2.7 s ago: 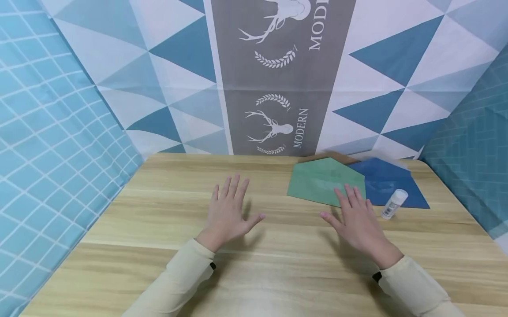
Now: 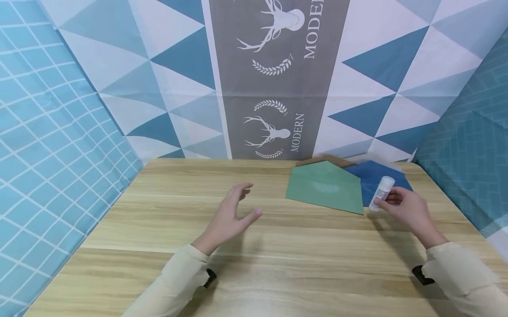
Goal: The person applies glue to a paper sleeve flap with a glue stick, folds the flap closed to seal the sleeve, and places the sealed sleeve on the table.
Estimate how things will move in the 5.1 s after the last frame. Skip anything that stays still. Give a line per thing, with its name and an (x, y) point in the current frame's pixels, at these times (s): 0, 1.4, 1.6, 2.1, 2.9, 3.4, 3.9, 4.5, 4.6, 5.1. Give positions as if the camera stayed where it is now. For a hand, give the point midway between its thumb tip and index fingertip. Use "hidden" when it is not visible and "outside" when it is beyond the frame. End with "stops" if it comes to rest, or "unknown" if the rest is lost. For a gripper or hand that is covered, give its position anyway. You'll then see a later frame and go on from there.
white glue stick: (381, 195) (312, 206) (309, 208) (305, 211) (300, 218) (296, 217) (297, 226) (297, 221) stops
translucent glue stick cap: (387, 183) (297, 198) (292, 201) (286, 208) (279, 217) (276, 216) (274, 221) (273, 220) (272, 220) (267, 219)
left hand: (253, 198) (258, 199) (261, 200) (268, 207) (275, 219) (274, 218) (273, 223) (271, 223) (271, 222) (265, 220)
right hand: (377, 200) (310, 212) (307, 214) (301, 215) (294, 223) (296, 221) (292, 229) (292, 223) stops

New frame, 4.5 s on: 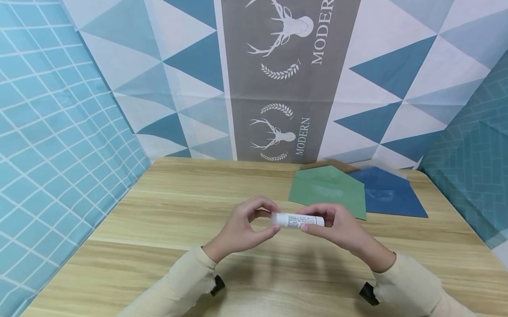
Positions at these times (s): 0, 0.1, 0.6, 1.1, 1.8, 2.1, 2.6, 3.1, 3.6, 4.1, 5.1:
white glue stick: (300, 221) (300, 221) (299, 219) (316, 214) (320, 213) (321, 214) (315, 224) (307, 227) (303, 228) (299, 220) (299, 220)
translucent glue stick cap: (277, 219) (276, 219) (271, 218) (248, 220) (195, 235) (199, 241) stops
left hand: (275, 223) (275, 222) (269, 219) (244, 222) (190, 239) (193, 247) (199, 243) (262, 224) (283, 229) (278, 228) (286, 227)
right hand: (295, 224) (295, 223) (297, 221) (313, 216) (321, 213) (321, 212) (314, 225) (306, 228) (301, 229) (307, 216) (299, 215)

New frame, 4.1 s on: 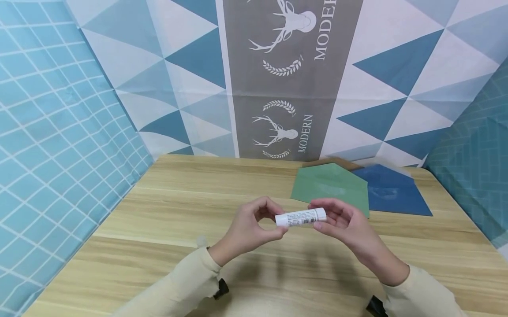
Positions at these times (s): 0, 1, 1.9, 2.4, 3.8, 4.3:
white glue stick: (301, 217) (300, 218) (297, 217) (294, 218) (297, 228) (296, 224)
left hand: (280, 225) (287, 225) (293, 224) (289, 225) (291, 237) (292, 232)
right hand: (309, 214) (301, 213) (296, 214) (293, 215) (298, 233) (298, 218)

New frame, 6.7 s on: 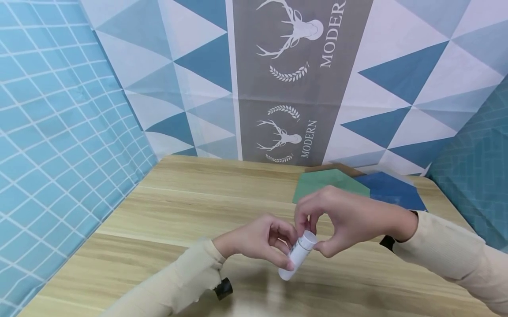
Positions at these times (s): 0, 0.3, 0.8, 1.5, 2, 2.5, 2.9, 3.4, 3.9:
white glue stick: (298, 255) (297, 230) (296, 233) (305, 233) (297, 225) (298, 251) (302, 230) (298, 223) (304, 243)
left hand: (291, 260) (292, 242) (291, 239) (298, 244) (293, 233) (292, 256) (295, 242) (293, 234) (297, 250)
right hand: (306, 244) (302, 226) (303, 221) (308, 226) (299, 214) (307, 242) (307, 228) (304, 219) (313, 230)

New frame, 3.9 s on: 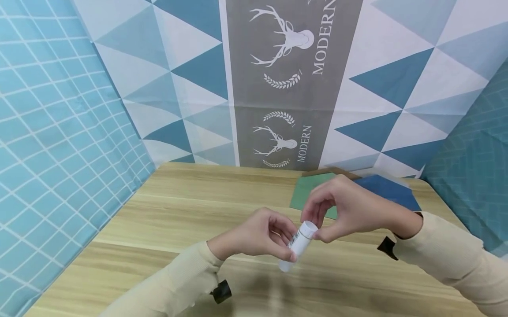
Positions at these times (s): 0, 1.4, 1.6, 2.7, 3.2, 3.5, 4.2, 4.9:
white glue stick: (298, 245) (299, 252) (299, 237) (297, 237) (294, 233) (294, 244) (291, 233) (292, 222)
left hand: (293, 252) (293, 259) (293, 247) (294, 248) (290, 244) (290, 248) (288, 242) (290, 232)
right hand: (307, 231) (304, 244) (302, 231) (305, 229) (301, 227) (301, 224) (297, 219) (294, 215)

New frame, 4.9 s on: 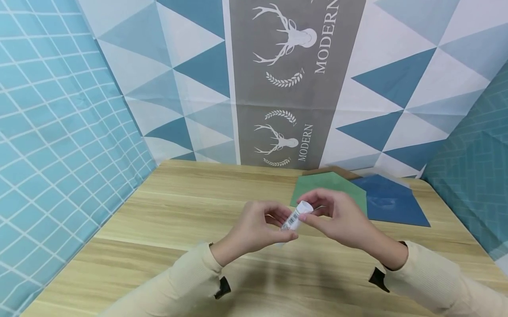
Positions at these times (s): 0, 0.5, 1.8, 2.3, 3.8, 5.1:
white glue stick: (294, 220) (298, 207) (359, 182) (359, 184) (353, 189) (330, 207)
green paper envelope: (329, 184) (329, 184) (329, 184) (329, 184) (316, 185) (296, 229)
left hand: (291, 230) (289, 219) (294, 171) (298, 174) (296, 185) (272, 223)
right hand: (295, 213) (302, 202) (361, 181) (359, 183) (354, 189) (331, 203)

